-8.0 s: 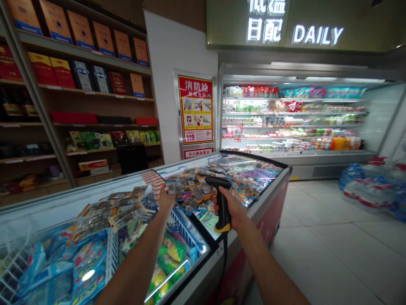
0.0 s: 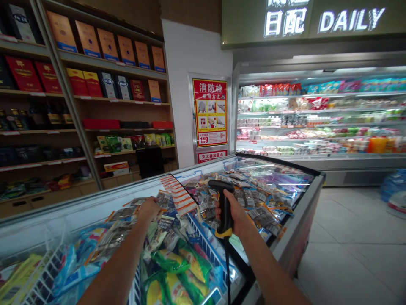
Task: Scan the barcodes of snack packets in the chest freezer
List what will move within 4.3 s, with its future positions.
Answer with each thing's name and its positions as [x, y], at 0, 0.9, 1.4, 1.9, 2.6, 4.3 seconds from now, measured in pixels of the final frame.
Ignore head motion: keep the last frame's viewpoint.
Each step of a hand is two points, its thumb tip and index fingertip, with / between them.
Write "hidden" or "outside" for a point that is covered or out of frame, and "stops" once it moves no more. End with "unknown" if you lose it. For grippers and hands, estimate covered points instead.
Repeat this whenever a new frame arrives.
black and yellow barcode scanner: [224, 207] [233, 225] [248, 222] [238, 224] [233, 225] [251, 220]
clear orange-edged snack packet: [164, 202] [194, 190] [190, 200] hidden hidden hidden
clear orange-edged snack packet: hidden hidden hidden [141, 210] [176, 197] hidden
left hand: [160, 204]/[159, 202] [189, 199]/[185, 193] [186, 201]/[183, 196] [161, 210]/[159, 202] [169, 198]/[163, 192] [195, 201]/[196, 193]
right hand: [223, 190]/[219, 197] [230, 203]/[224, 214] [245, 201]/[241, 210] [234, 203]/[229, 212] [230, 204]/[226, 214] [247, 201]/[242, 209]

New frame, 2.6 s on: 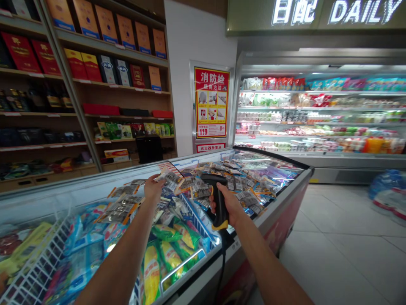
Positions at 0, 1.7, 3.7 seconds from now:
black and yellow barcode scanner: [218, 200] [234, 197] [182, 216]
left hand: [165, 179]/[160, 174] [189, 184]/[190, 178] [149, 203]/[147, 192]
right hand: [217, 183]/[213, 191] [233, 181]/[228, 188] [176, 200]/[176, 209]

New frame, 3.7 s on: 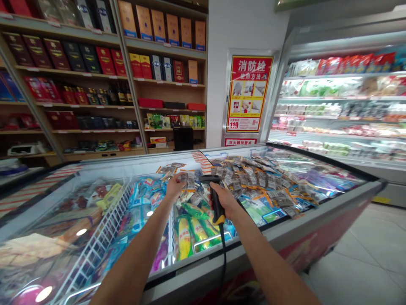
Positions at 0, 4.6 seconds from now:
black and yellow barcode scanner: [215, 197] [265, 192]
left hand: [186, 182]/[185, 173] [226, 168]/[228, 161]
right hand: [211, 183]/[210, 190] [263, 176]/[259, 183]

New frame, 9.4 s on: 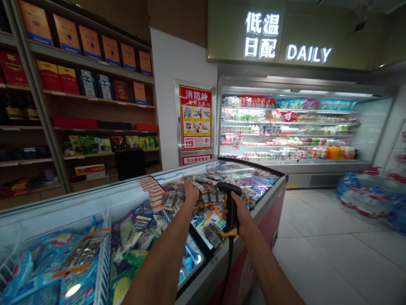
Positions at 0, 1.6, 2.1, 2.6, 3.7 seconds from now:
black and yellow barcode scanner: [231, 208] [180, 224] [201, 216] [220, 209] [231, 213]
clear orange-edged snack packet: [82, 252] [124, 217] [151, 201] [180, 183] hidden
left hand: [194, 187]/[192, 178] [136, 211]/[137, 206] [161, 194]/[158, 189] [186, 190]/[182, 177] [202, 191]/[202, 177]
right hand: [230, 192]/[226, 199] [173, 212]/[170, 217] unknown

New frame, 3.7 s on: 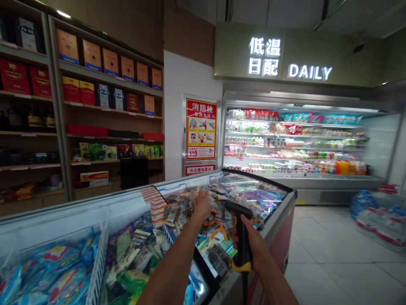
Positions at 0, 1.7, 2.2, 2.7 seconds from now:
black and yellow barcode scanner: [241, 235] [120, 216] [93, 227] [107, 248]
left hand: [208, 205]/[208, 190] [123, 214]/[132, 215] [95, 238]/[98, 230] [110, 236]/[114, 244]
right hand: [239, 214]/[235, 222] [120, 212]/[137, 197] [176, 221]/[182, 211] [185, 220]/[186, 211]

